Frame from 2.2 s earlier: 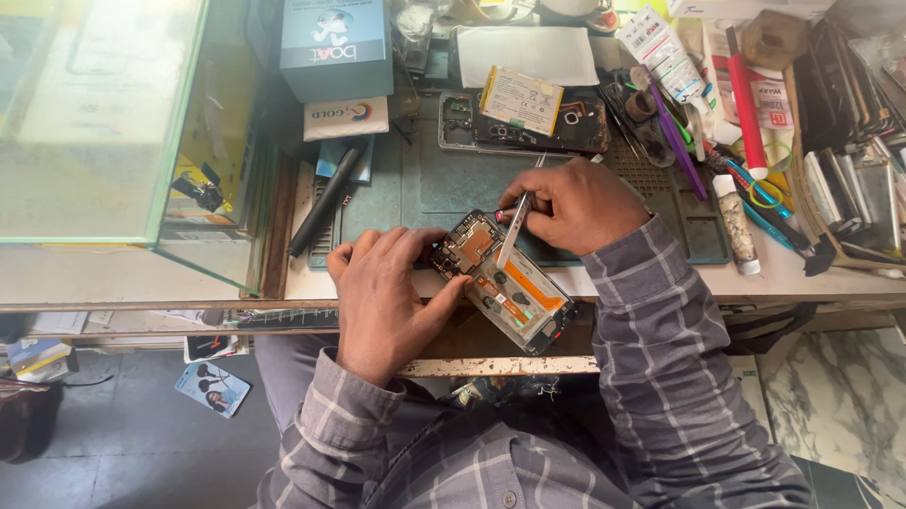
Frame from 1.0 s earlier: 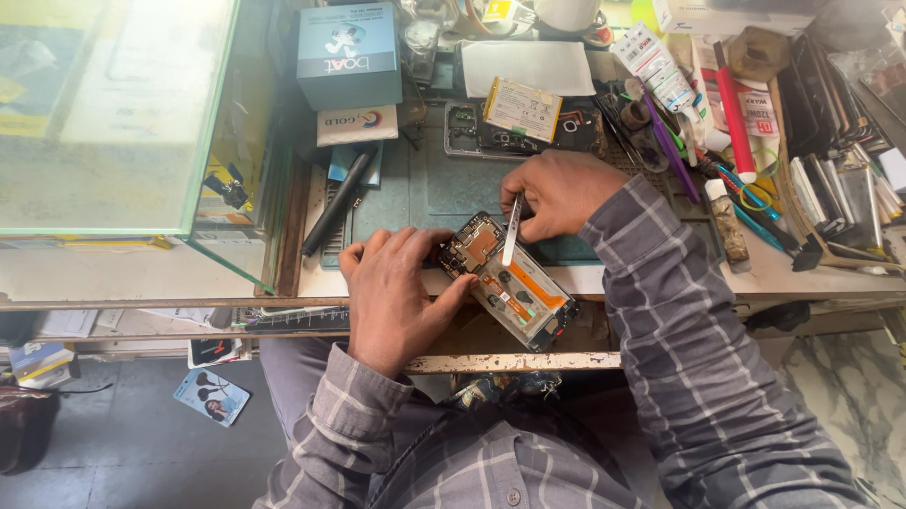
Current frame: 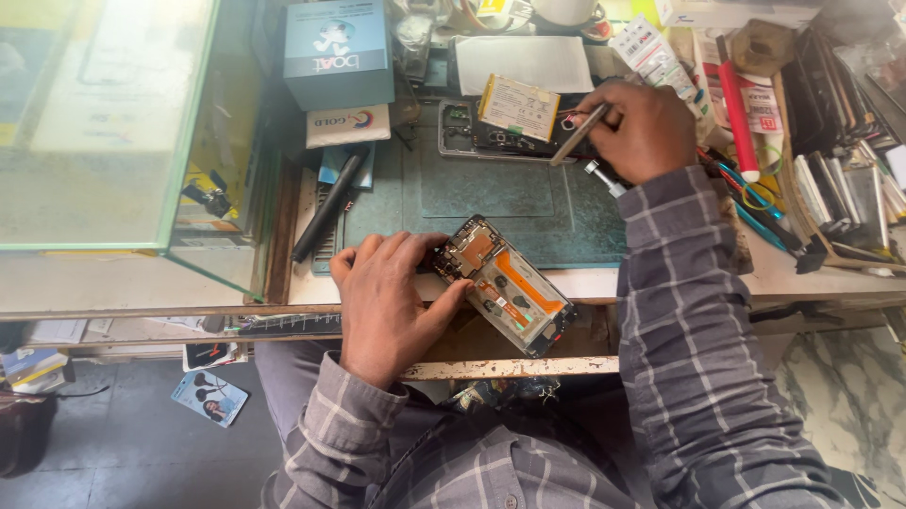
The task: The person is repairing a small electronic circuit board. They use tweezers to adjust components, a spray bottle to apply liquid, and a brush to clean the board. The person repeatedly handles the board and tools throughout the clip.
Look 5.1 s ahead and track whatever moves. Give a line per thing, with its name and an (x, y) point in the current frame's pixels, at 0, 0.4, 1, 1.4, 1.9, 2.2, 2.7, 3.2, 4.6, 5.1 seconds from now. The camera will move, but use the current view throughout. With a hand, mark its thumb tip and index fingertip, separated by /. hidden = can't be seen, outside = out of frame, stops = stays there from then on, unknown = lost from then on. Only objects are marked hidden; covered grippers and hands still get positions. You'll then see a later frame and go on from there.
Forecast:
silver metal tweezers: (579, 134) (664, 102) (553, 224) (550, 219) (556, 216) (557, 210) (554, 197) (542, 200) stops
opened phone frame with orange flex cable: (505, 287) (505, 286) (503, 281) (504, 278) (508, 277) (503, 265) (508, 245) (498, 230) stops
small circuit board with copper shield: (469, 249) (467, 248) (463, 242) (463, 237) (465, 223) (451, 211) (415, 213) (410, 208) (465, 196) (469, 197)
left hand: (467, 285)/(442, 241) (465, 287)/(442, 240) (462, 280)/(433, 232) (463, 270)/(434, 235) (454, 240)/(446, 236) (420, 221)/(416, 215) (383, 220)/(391, 222) (381, 218)/(388, 218) (460, 225)/(450, 196) (461, 224)/(449, 195)
right hand: (582, 119)/(584, 112) (634, 75)/(633, 91) (512, 258)/(534, 231) (510, 256)/(535, 229) (513, 251)/(544, 226) (513, 238)/(545, 215) (510, 220)/(548, 203) (497, 199)/(532, 188) (495, 193)/(493, 161) (495, 193)/(493, 160)

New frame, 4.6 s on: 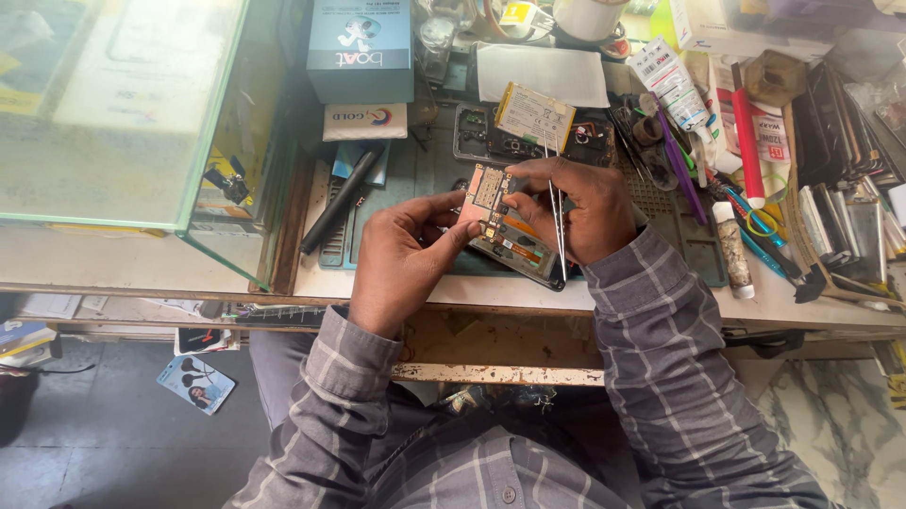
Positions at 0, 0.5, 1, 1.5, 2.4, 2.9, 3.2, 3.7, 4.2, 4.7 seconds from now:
small circuit board with copper shield: (483, 201) (487, 202) (487, 213) (488, 217) (496, 221) (482, 198) (488, 199) (490, 211) (492, 212) (503, 222)
left hand: (476, 228)/(467, 199) (477, 228)/(466, 198) (475, 220)/(471, 212) (471, 221)/(468, 205) (474, 224)/(475, 207) (455, 194)/(465, 197) (467, 209)/(466, 188) (472, 216)/(468, 221) (489, 223)/(483, 218) (487, 225)/(481, 227)
right hand: (512, 200)/(513, 168) (512, 200)/(513, 167) (511, 205)/(511, 173) (519, 202)/(511, 179) (524, 205)/(511, 176) (510, 207)/(519, 199) (512, 211)/(524, 202) (521, 208)/(526, 205) (520, 208)/(519, 213) (521, 211)/(513, 210)

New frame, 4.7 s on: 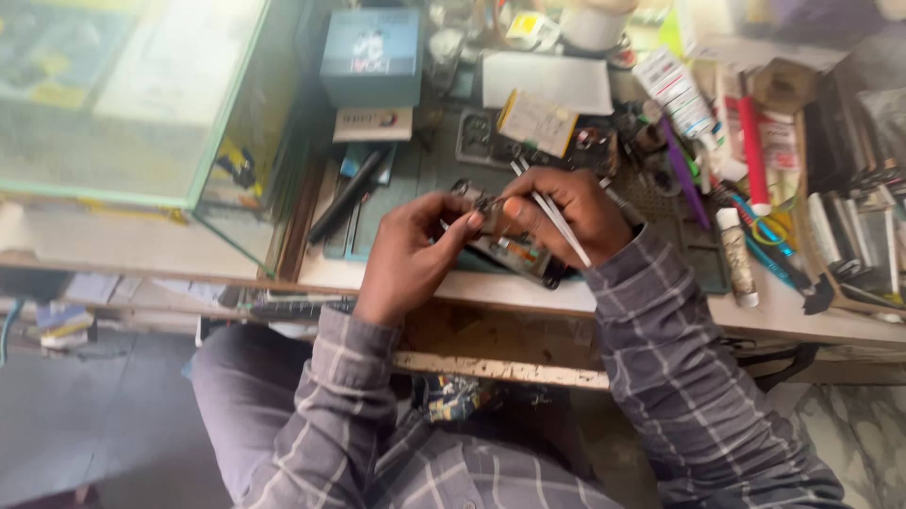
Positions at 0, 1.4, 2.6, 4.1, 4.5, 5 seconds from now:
small circuit board with copper shield: (494, 215) (471, 202) stops
left hand: (478, 217)/(474, 220) (443, 212)/(452, 199) (444, 215)/(451, 201) (440, 215)/(450, 194) stops
right hand: (510, 204)/(505, 204) (500, 212)/(505, 176) (501, 210)/(504, 181) stops

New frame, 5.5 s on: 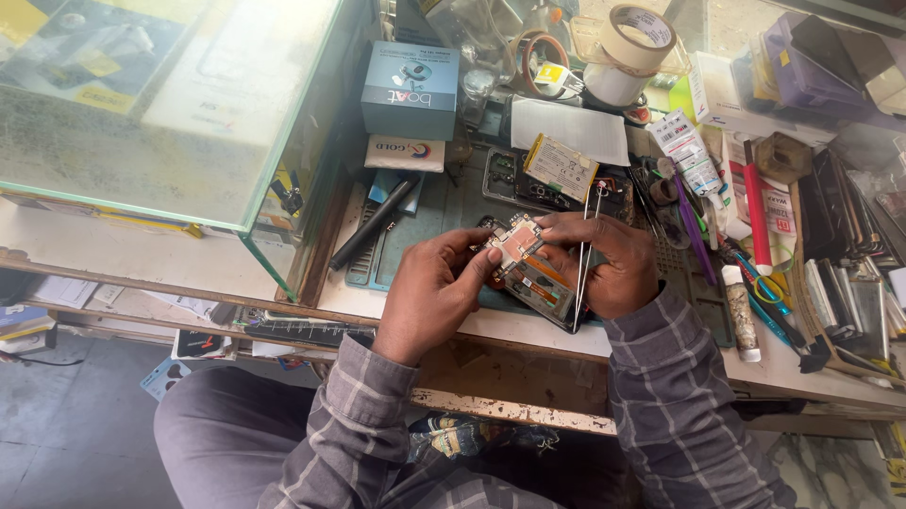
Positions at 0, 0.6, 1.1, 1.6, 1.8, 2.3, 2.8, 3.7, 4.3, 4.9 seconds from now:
silver metal tweezers: (586, 256) (600, 251) (704, 227) (665, 219) (605, 233) (582, 250) stops
small circuit board with copper shield: (515, 242) (507, 242) (493, 232) (486, 232) (481, 230) stops
left hand: (496, 252)/(496, 238) (499, 259)/(490, 252) (496, 249)/(481, 244) (489, 249)/(476, 240) (485, 251)/(482, 224) (480, 248)/(488, 243) stops
right hand: (543, 250)/(550, 230) (574, 237)/(569, 213) (644, 204)/(636, 187) (616, 232)/(591, 230) (554, 241)/(553, 227) (538, 251)/(531, 241) (536, 246)/(529, 241) (529, 250)/(525, 245) (537, 244)/(527, 245) (541, 246)/(532, 243)

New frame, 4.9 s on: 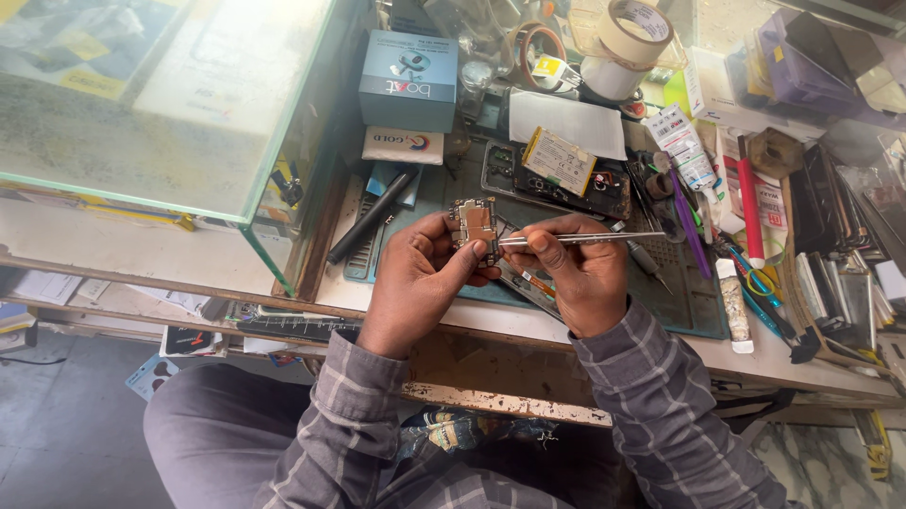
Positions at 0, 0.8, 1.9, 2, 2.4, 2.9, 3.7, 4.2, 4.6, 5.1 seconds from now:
silver metal tweezers: (582, 238) (580, 237) (579, 243) (579, 244) (578, 255) (574, 258) (569, 270) (564, 275) (556, 284) (545, 290)
small circuit board with copper shield: (476, 228) (477, 226) (466, 221) (465, 220) (464, 220) (463, 220) (463, 219) (462, 217) (454, 217) (445, 233)
left hand: (477, 243)/(486, 231) (478, 244)/(485, 234) (471, 233)/(479, 226) (470, 231)/(477, 227) (469, 229)/(477, 226) (469, 231)/(478, 226) (466, 229)/(478, 223) (465, 228)/(476, 223) (459, 228)/(469, 223) (452, 234)/(457, 227)
right hand: (539, 240)/(530, 237) (527, 243)/(523, 240) (528, 251)/(527, 234) (528, 252)/(530, 236) (523, 260)/(525, 245) (521, 268)/(523, 249) (508, 274)/(514, 252) (505, 271)/(511, 251) (498, 269)/(508, 249) (493, 273)/(510, 250)

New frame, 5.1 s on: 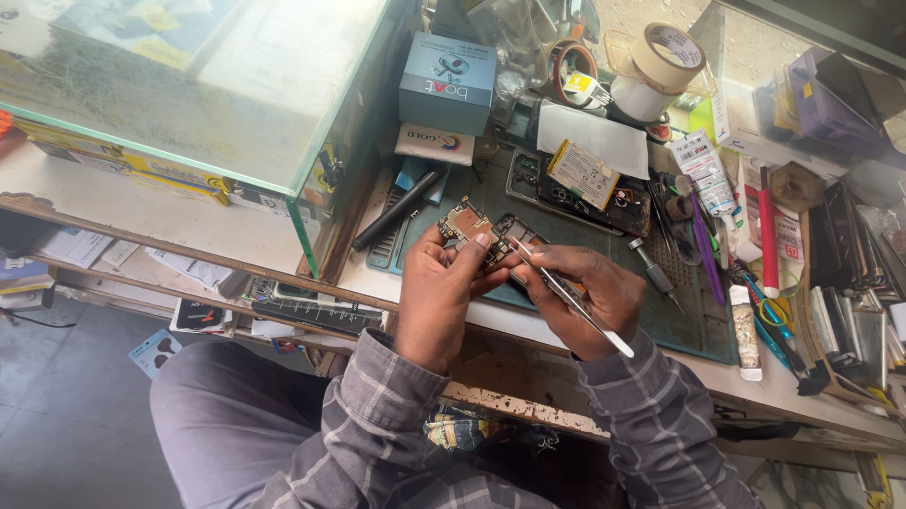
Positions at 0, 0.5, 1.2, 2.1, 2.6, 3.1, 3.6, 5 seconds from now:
small circuit board with copper shield: (474, 232) (478, 232) (477, 232) (477, 232) (480, 232) (478, 232) (479, 232) (505, 244)
left hand: (482, 234)/(485, 228) (487, 234)/(491, 227) (486, 233)/(489, 227) (486, 237)/(490, 226) (489, 237)/(491, 228) (490, 237)/(492, 227) (490, 239)/(489, 227) (513, 260)/(504, 257)
right hand: (520, 275)/(540, 253) (523, 273)/(538, 255) (524, 273)/(539, 257) (523, 276)/(539, 260) (534, 271)/(547, 261) (531, 268)/(546, 258) (525, 270)/(543, 260) (535, 262)/(548, 258)

